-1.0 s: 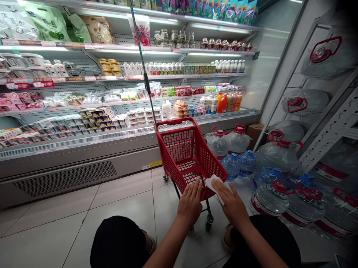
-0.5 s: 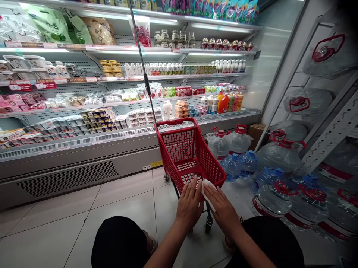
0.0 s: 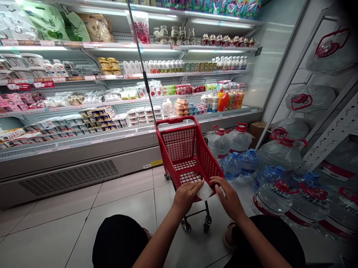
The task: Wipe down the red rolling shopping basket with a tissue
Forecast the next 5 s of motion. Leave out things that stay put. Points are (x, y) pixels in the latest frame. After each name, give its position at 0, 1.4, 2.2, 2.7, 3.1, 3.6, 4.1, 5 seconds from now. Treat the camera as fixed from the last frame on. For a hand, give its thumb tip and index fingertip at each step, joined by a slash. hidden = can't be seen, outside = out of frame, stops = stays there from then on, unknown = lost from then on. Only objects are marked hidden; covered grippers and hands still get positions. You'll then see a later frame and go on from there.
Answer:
red rolling shopping basket: (187, 158) (185, 158) (188, 156) (187, 157) (181, 158) (176, 162) stops
white tissue: (204, 191) (191, 196) (190, 189) (188, 186) (199, 191) (199, 184) (188, 177) (198, 181)
left hand: (195, 189)/(204, 181) (186, 201)/(195, 189) (188, 195)/(195, 184) (186, 189)/(190, 185) (193, 195)/(203, 186) (196, 190)/(205, 180) (184, 182)/(192, 170) (194, 186)/(201, 174)
right hand: (216, 186)/(209, 180) (206, 190)/(203, 175) (202, 194)/(196, 181) (208, 188)/(200, 182) (211, 179)/(212, 166) (208, 175)/(209, 164) (205, 193)/(208, 176) (211, 192)/(210, 177)

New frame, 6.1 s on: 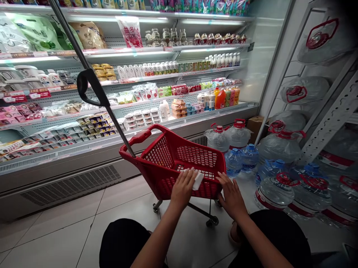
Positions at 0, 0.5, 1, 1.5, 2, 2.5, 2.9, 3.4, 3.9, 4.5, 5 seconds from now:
red rolling shopping basket: (178, 165) (180, 164) (186, 161) (185, 166) (188, 171) (192, 173) (189, 175) (194, 177) (196, 176) (192, 171) (187, 168)
white tissue: (195, 179) (195, 176) (194, 173) (184, 172) (165, 168) (172, 171) (156, 168) (161, 172) (174, 173) (168, 170) (175, 173)
left hand: (190, 183)/(198, 172) (191, 182)/(198, 170) (189, 177)/(196, 166) (180, 178)/(186, 167) (161, 173)/(167, 162) (169, 176)/(174, 167) (152, 173)/(158, 162) (156, 176)/(162, 165) (170, 177)/(175, 167) (168, 177)/(172, 164) (173, 179)/(177, 167)
right hand: (220, 191)/(216, 177) (225, 190)/(220, 177) (222, 188)/(220, 170) (212, 188)/(210, 170) (214, 190)/(210, 174) (200, 189)/(198, 172) (179, 186)/(173, 171) (182, 187)/(177, 173) (186, 188)/(180, 172) (200, 194)/(194, 177) (200, 194)/(197, 177)

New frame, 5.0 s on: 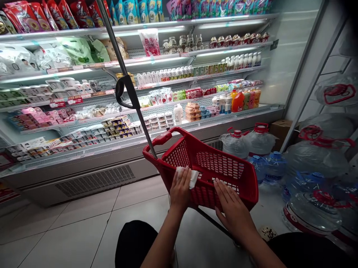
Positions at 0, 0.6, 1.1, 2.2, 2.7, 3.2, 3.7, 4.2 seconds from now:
red rolling shopping basket: (204, 173) (204, 171) (202, 170) (200, 167) (197, 165) (195, 164) (198, 163) (201, 166)
white tissue: (191, 177) (208, 186) (214, 188) (204, 181) (205, 186) (201, 188) (205, 195) (201, 202)
left hand: (188, 184)/(193, 171) (202, 190)/(208, 178) (206, 192)/(214, 180) (198, 185)/(204, 173) (200, 195)/(207, 181) (196, 196)/(203, 181) (198, 203)/(206, 187) (193, 210)/(203, 194)
right hand: (219, 204)/(216, 184) (220, 204)/(218, 184) (231, 210)/(230, 189) (221, 215)/(223, 192) (223, 215)/(217, 192) (227, 203)/(221, 182) (223, 212)/(218, 189) (217, 225)/(212, 199)

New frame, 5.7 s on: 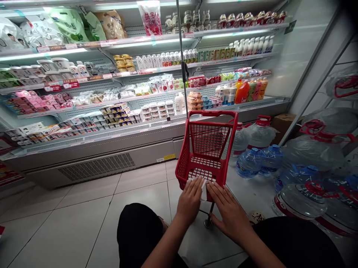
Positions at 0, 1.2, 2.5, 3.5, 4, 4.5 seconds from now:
red rolling shopping basket: (205, 155) (204, 155) (203, 153) (220, 157) (223, 158) (217, 159)
white tissue: (202, 188) (190, 183) (207, 189) (187, 178) (192, 178) (183, 176)
left hand: (195, 193)/(204, 180) (185, 190)/(193, 174) (202, 195)/(210, 183) (182, 185)/(186, 171) (185, 184)/(191, 170) (179, 182)/(183, 168)
right hand: (214, 209)/(208, 186) (219, 203)/(216, 181) (219, 180)/(211, 164) (222, 186)/(216, 165) (219, 191)/(211, 169) (209, 191)/(200, 171)

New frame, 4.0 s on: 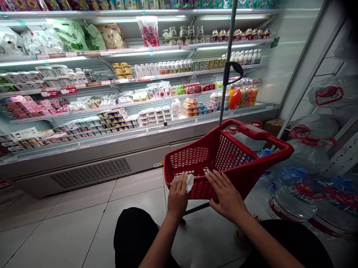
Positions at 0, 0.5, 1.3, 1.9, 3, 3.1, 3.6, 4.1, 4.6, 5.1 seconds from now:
red rolling shopping basket: (218, 162) (212, 163) (213, 164) (212, 164) (211, 162) (211, 162) (211, 161) (208, 162) stops
white tissue: (189, 182) (180, 180) (192, 179) (201, 176) (223, 165) (230, 163) (230, 169) (235, 170) (239, 161) (233, 163)
left hand: (182, 188)/(188, 174) (176, 187)/(180, 172) (186, 185)/(191, 170) (195, 183)/(200, 168) (222, 174)/(226, 161) (229, 174)/(234, 161) (225, 173)/(221, 149) (224, 170)/(228, 150) (223, 176)/(228, 161) (217, 179)/(223, 163)
right hand: (215, 195)/(206, 173) (205, 195)/(197, 175) (213, 189)/(208, 169) (223, 185)/(218, 166) (236, 180)/(225, 164) (234, 177)/(219, 163) (237, 168)/(224, 159) (238, 171)/(224, 167) (252, 169)/(239, 156) (244, 171)/(231, 159)

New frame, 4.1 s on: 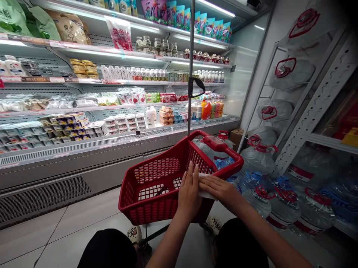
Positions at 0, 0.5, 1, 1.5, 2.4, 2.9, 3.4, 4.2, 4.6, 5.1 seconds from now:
white tissue: (205, 188) (209, 177) (204, 180) (205, 179) (206, 177) (199, 184) (195, 186) (207, 177) stops
left hand: (196, 187)/(198, 166) (194, 195)/(199, 177) (189, 199)/(195, 180) (188, 201)/(192, 182) (188, 200)/(193, 182) (188, 201)/(192, 182) (184, 205)/(188, 186) (178, 208)/(184, 189) (173, 209)/(182, 189) (172, 209)/(177, 189)
right hand: (209, 188)/(196, 185) (221, 185)/(209, 172) (215, 187)/(202, 175) (217, 187)/(204, 174) (219, 185)/(205, 172) (207, 191)/(194, 178) (204, 193)/(189, 181) (218, 189)/(205, 173) stops

